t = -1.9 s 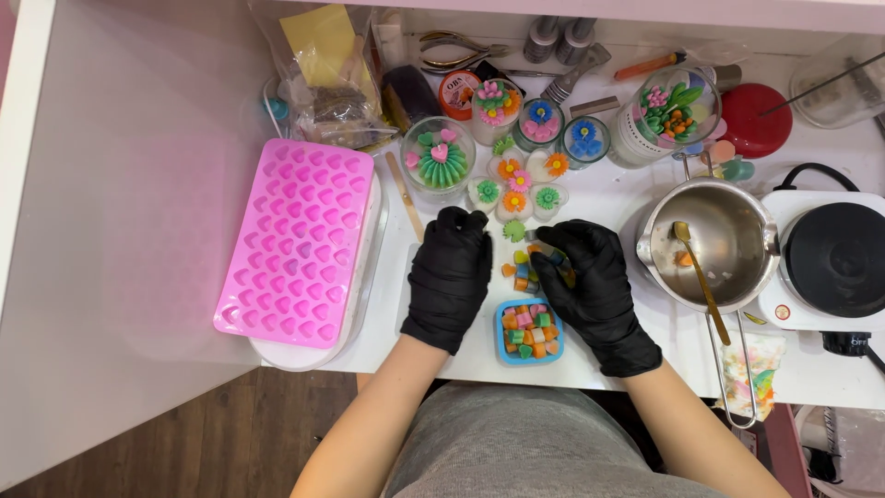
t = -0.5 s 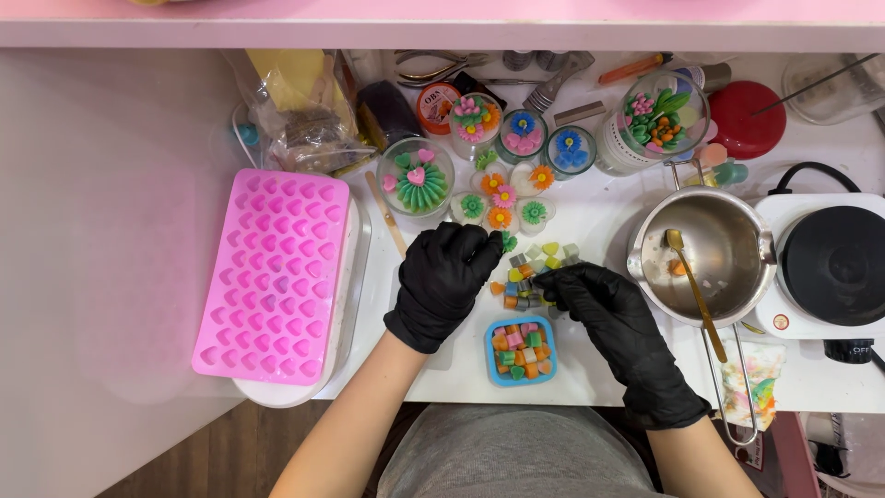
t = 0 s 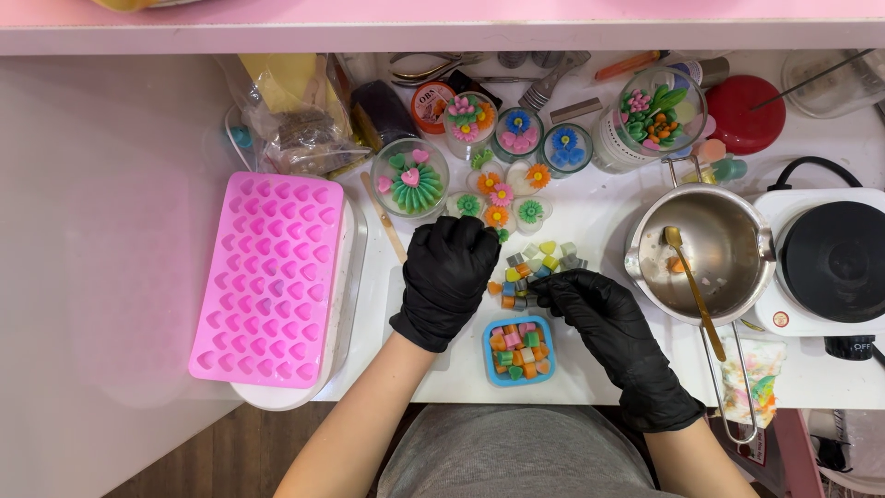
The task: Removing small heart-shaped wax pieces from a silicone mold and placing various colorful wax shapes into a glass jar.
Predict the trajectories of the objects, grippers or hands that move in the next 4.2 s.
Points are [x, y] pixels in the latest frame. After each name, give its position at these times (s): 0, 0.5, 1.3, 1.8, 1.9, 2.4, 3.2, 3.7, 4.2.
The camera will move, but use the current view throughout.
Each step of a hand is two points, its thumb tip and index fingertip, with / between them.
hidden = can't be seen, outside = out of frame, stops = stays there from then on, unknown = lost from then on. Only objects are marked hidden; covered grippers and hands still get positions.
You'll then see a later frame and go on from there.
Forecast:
light green succulent candle: [480, 156] [480, 156] hidden hidden hidden hidden hidden [543, 181] [530, 233]
left hand: [478, 246]/[487, 232] [501, 248]/[494, 228] [489, 150]/[492, 149] [488, 124]/[493, 113] [491, 125]/[495, 117] [493, 125]/[497, 108] [490, 131]/[488, 123] [526, 203]/[530, 170] [526, 263]/[520, 234]
right hand: [560, 303]/[545, 287] [556, 306]/[541, 291] [551, 309]/[535, 299] [550, 308]/[532, 297] [549, 309]/[531, 297] [551, 311]/[532, 299] [559, 320]/[538, 302] [569, 257]/[579, 206] [558, 242]/[548, 224]

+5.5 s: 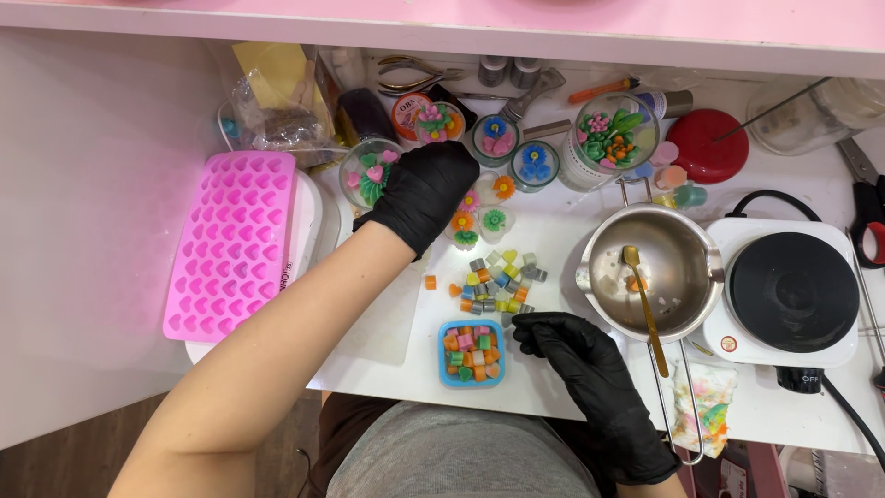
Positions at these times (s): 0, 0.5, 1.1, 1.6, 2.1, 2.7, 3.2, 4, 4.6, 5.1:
large clear glass jar: [794, 116] [794, 116] [794, 116] [794, 116] [808, 140] outside outside [826, 159] outside [439, 385]
small clear glass jar: [857, 105] [857, 105] hidden hidden hidden outside outside [877, 178] outside outside
left hand: [448, 178]/[457, 175] [449, 165]/[461, 160] [421, 286]/[437, 264] unknown
right hand: [546, 342]/[528, 322] [543, 355]/[524, 337] [823, 297]/[844, 255] outside [881, 111]/outside outside outside [863, 183]/outside outside [606, 480]/[607, 447]

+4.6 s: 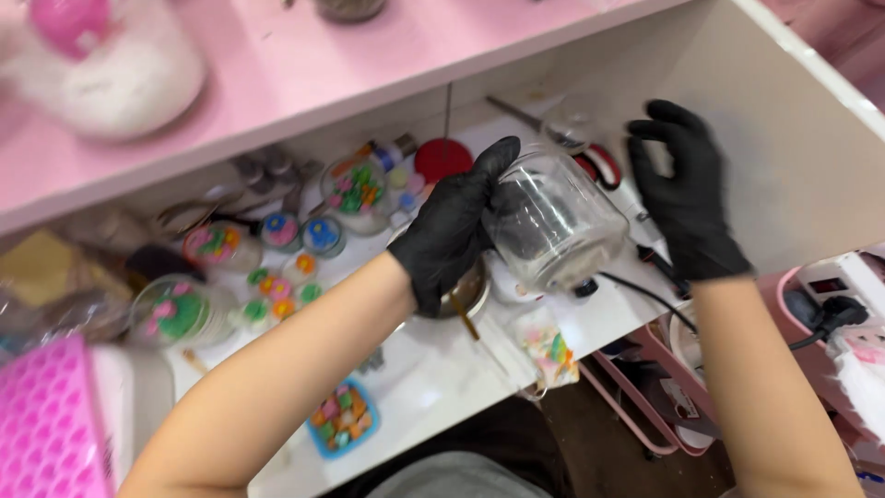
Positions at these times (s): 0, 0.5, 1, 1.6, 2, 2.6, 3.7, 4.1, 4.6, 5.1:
blue square silicone mold: [342, 418] [342, 418] [359, 427] [412, 412] [447, 382] [356, 412] [456, 356] stops
large clear glass jar: [553, 219] outside outside outside [320, 483] [333, 451] [352, 455] stops
green flower heart candle: [254, 310] [254, 310] [254, 310] [254, 310] [254, 310] [254, 310] [254, 310] [266, 350] [226, 347] [226, 347]
orange, pink and green wax hearts: [342, 418] [342, 418] [352, 432] [407, 415] [441, 386] [340, 446] [348, 453] stops
left hand: [504, 147]/[527, 176] outside/[245, 491] outside outside outside [375, 466]/[280, 416] [333, 465]/[285, 424] [338, 412]/[289, 355] [357, 402]/[334, 347] [358, 397]/[347, 346]
right hand: [629, 147]/[639, 120] [474, 484]/[455, 455] [389, 420]/[394, 410] [439, 405]/[438, 399] [482, 385]/[477, 366] [389, 441]/[372, 427] [472, 430]/[467, 404] [395, 386]/[373, 336] [388, 394]/[366, 324] [377, 396]/[355, 330]

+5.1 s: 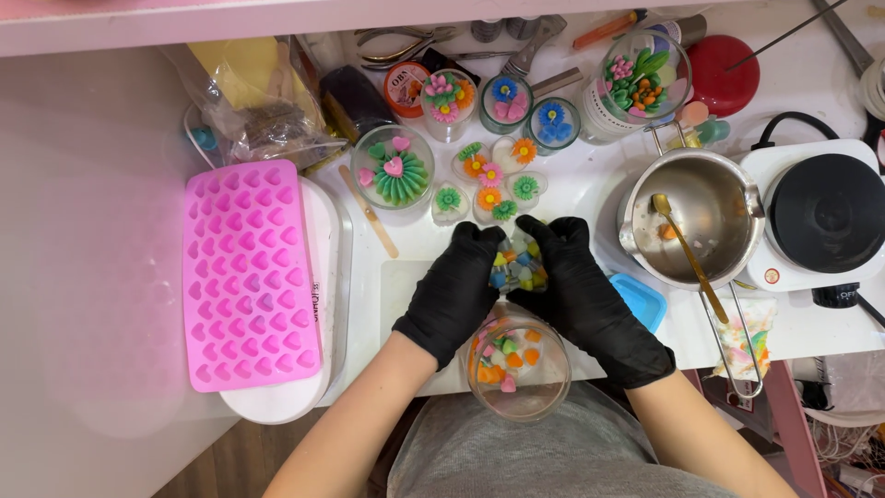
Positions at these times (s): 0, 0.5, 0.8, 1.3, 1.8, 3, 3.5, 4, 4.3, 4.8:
gray, yellow and blue wax hearts: [517, 264] [503, 264] [503, 259] [518, 370] [522, 403] [499, 381] stops
small handful of gray and yellow wax hearts: hidden hidden hidden [522, 295] [522, 295] [528, 282] [518, 281] [501, 270] [531, 315] hidden
left hand: [490, 286]/[504, 232] [497, 272]/[487, 230] [509, 267]/[493, 230] [508, 371]/[520, 320] [501, 348]/[521, 342] [461, 289]/[492, 256] [485, 293]/[501, 261] [490, 283]/[491, 253] [510, 344]/[519, 297] [495, 377]/[504, 341]
right hand: [513, 295]/[521, 219] [500, 288]/[499, 233] [502, 280]/[497, 230] [521, 383]/[503, 315] [521, 410]/[494, 303] [550, 313]/[540, 230] [518, 305]/[512, 259] [501, 292]/[503, 261] [534, 341]/[531, 284] [556, 277]/[553, 246]

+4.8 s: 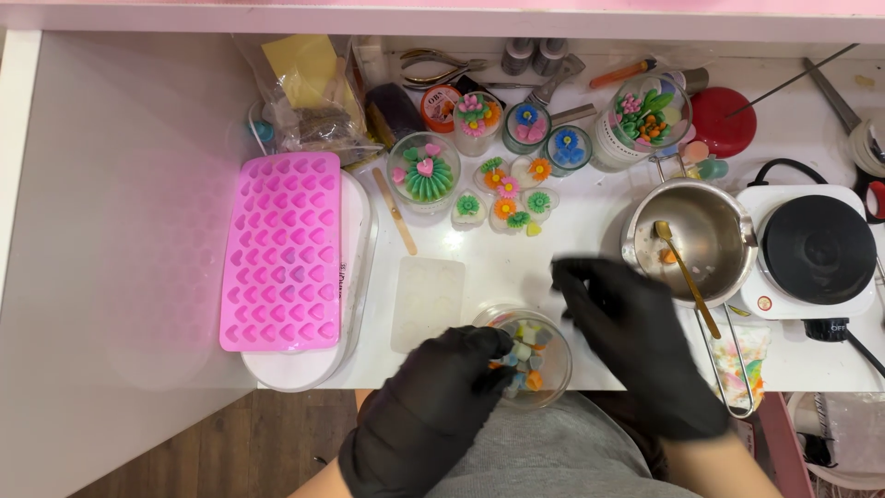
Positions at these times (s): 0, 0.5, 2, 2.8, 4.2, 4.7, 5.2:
large clear glass jar: [526, 357] [528, 376] [503, 332] [516, 296] [535, 291] stops
gray, yellow and blue wax hearts: [524, 354] [521, 376] [506, 319] [510, 299] [530, 291] stops
yellow wax heart: [532, 228] [542, 244] hidden hidden hidden hidden hidden
pink wax hearts: [528, 131] [528, 131] [528, 131] [528, 131] hidden [563, 126] [548, 210]
left hand: [500, 379]/[509, 346] [522, 439]/[519, 325] [448, 275]/[515, 269] [491, 303]/[480, 252] [460, 299]/[467, 276] stops
right hand: [557, 294]/[555, 268] [533, 245]/[549, 237] [534, 385]/[543, 366] [533, 352]/[548, 299] [545, 139]/[541, 134] [565, 142]/[555, 124] [526, 256]/[516, 232]

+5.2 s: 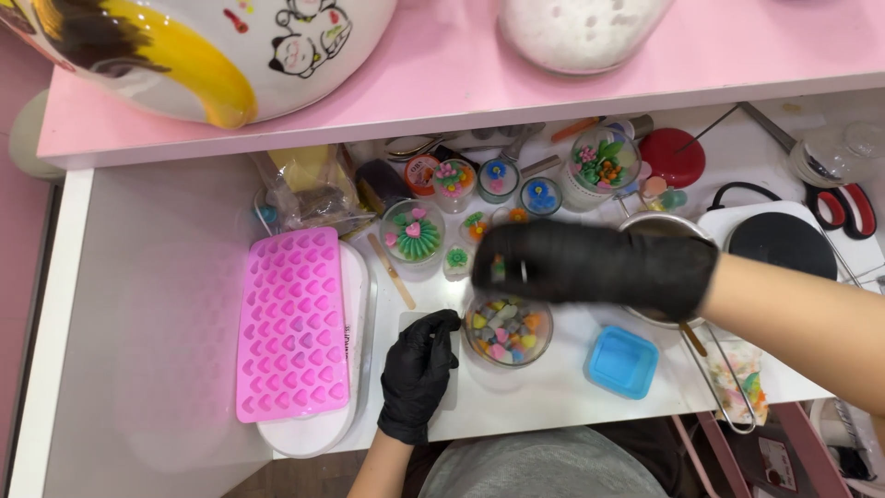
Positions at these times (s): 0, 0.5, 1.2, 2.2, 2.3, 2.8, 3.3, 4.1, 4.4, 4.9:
large clear glass jar: [507, 328] [507, 328] [507, 328] [507, 328] [507, 328] [507, 328] [523, 321] [563, 355] [559, 337] [538, 305]
gray, yellow and blue wax hearts: [503, 329] [503, 329] [503, 329] [503, 329] [503, 329] [503, 329] [520, 324] [550, 350] [554, 336] [538, 305]
pink wax hearts: [514, 246] [513, 336] [513, 336] [513, 336] [513, 336] [514, 338] [514, 339] hidden hidden hidden
blue wax hearts: [542, 202] hidden hidden hidden hidden [536, 297] [536, 343] hidden hidden hidden
left hand: [445, 337]/[450, 317] [454, 338]/[455, 320] [462, 329]/[463, 309] [462, 322]/[467, 302] [460, 319]/[465, 299] [493, 353]/[478, 311] [521, 357]/[478, 302] [555, 368]/[496, 300] [556, 369]/[496, 302] [549, 360]/[485, 279]
right hand: [494, 286]/[483, 267] [494, 188]/[465, 168] [526, 245]/[523, 233] [544, 194]/[536, 188] [540, 191]/[531, 183] [550, 314]/[523, 283] [499, 369]/[559, 277] [547, 351]/[567, 291] [520, 366]/[554, 276] [520, 358]/[560, 262]

